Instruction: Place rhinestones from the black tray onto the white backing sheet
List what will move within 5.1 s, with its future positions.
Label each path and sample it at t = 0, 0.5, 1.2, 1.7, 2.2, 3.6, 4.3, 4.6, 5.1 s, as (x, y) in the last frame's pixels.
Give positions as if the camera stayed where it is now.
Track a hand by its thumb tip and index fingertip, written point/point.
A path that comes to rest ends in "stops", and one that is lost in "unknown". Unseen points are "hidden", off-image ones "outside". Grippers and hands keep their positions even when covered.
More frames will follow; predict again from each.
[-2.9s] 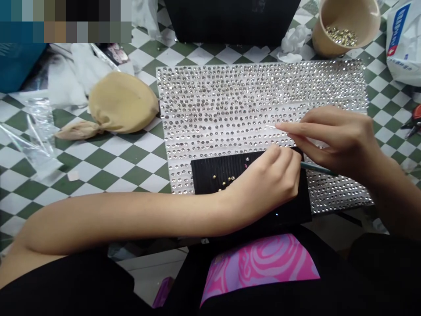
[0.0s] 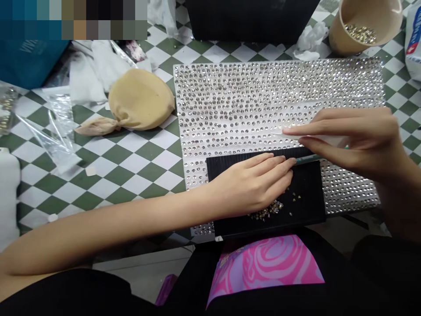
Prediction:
clear glue applicator: (319, 138) (345, 244) (313, 134) (307, 134) (307, 135) (308, 133) (296, 136) (300, 136) (293, 135)
right hand: (302, 141)/(288, 133) (356, 238)/(351, 255) (298, 139)/(284, 128) (295, 136)/(279, 129) (294, 137)/(280, 130) (292, 137)/(278, 128) (286, 138)/(271, 132) (288, 137)/(274, 130) (282, 136)/(267, 130)

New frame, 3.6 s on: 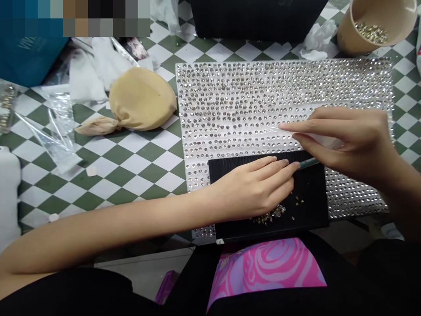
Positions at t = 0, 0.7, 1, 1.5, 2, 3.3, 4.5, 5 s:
clear glue applicator: (314, 137) (302, 140) (306, 139) (299, 139) (296, 140) (293, 137) (283, 137) (278, 138)
right hand: (298, 140)/(284, 131) (291, 141)/(276, 134) (293, 141)/(279, 133) (287, 139)/(272, 133) (287, 140)/(271, 134) (282, 137)/(267, 133) (271, 135)/(256, 134) (269, 135)/(254, 135)

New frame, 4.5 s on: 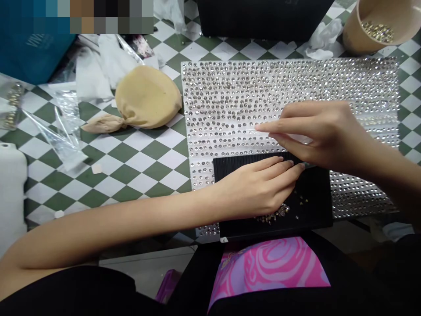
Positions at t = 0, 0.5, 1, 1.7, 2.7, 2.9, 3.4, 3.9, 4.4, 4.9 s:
clear glue applicator: (288, 135) (283, 136) (285, 134) (278, 136) (271, 136) (274, 136) (267, 136) (271, 135) (261, 136) (264, 133)
right hand: (276, 134)/(261, 132) (274, 134)/(259, 133) (274, 131)/(257, 129) (268, 134)/(256, 134) (260, 133)/(254, 136) (263, 132)/(256, 136) (256, 133)/(251, 137) (256, 131)/(255, 136) (250, 132)/(244, 137) (249, 129)/(246, 134)

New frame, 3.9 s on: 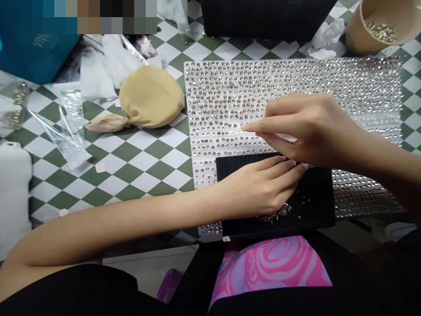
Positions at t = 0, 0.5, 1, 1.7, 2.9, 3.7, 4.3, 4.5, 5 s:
clear glue applicator: (274, 134) (263, 135) (267, 132) (260, 131) (255, 129) (249, 129) (245, 126) (245, 127) (245, 129)
right hand: (259, 130)/(258, 136) (253, 132)/(247, 136) (252, 129)/(249, 133) (245, 127)/(245, 132) (240, 123)/(234, 128) (233, 124)/(228, 128) (227, 123)/(226, 126) (226, 125)/(225, 126) (228, 125)/(224, 129)

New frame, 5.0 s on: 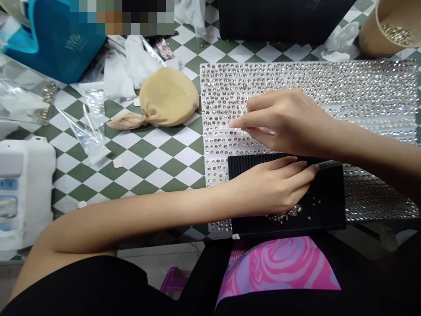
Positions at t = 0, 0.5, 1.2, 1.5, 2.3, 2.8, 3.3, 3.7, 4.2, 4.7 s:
clear glue applicator: (258, 129) (250, 127) (255, 123) (247, 127) (246, 123) (242, 128) (240, 130) (238, 134) (245, 132) (245, 134)
right hand: (242, 125)/(236, 128) (238, 122)/(227, 127) (236, 121)/(234, 125) (236, 121)/(227, 127) (237, 118)/(226, 124) (231, 121)/(223, 128) (230, 123)/(219, 128) (227, 129)/(217, 132) (233, 128)/(226, 130) (232, 130)/(226, 132)

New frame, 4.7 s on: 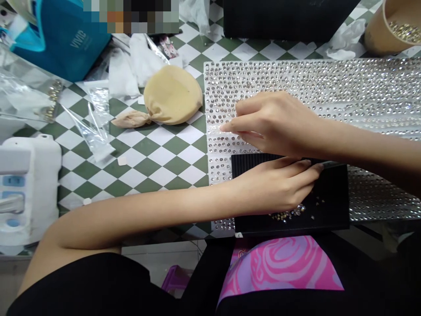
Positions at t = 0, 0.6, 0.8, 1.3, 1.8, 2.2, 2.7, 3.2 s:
clear glue applicator: (249, 133) (254, 133) (254, 133) (258, 133) (265, 133) (269, 133) (267, 133) (273, 133)
right hand: (235, 129)/(229, 130) (243, 128)/(235, 132) (242, 129)/(237, 132) (244, 130)/(241, 133) (252, 130)/(247, 134) (257, 128)/(254, 135) (254, 130)/(249, 135) (262, 128)/(254, 134)

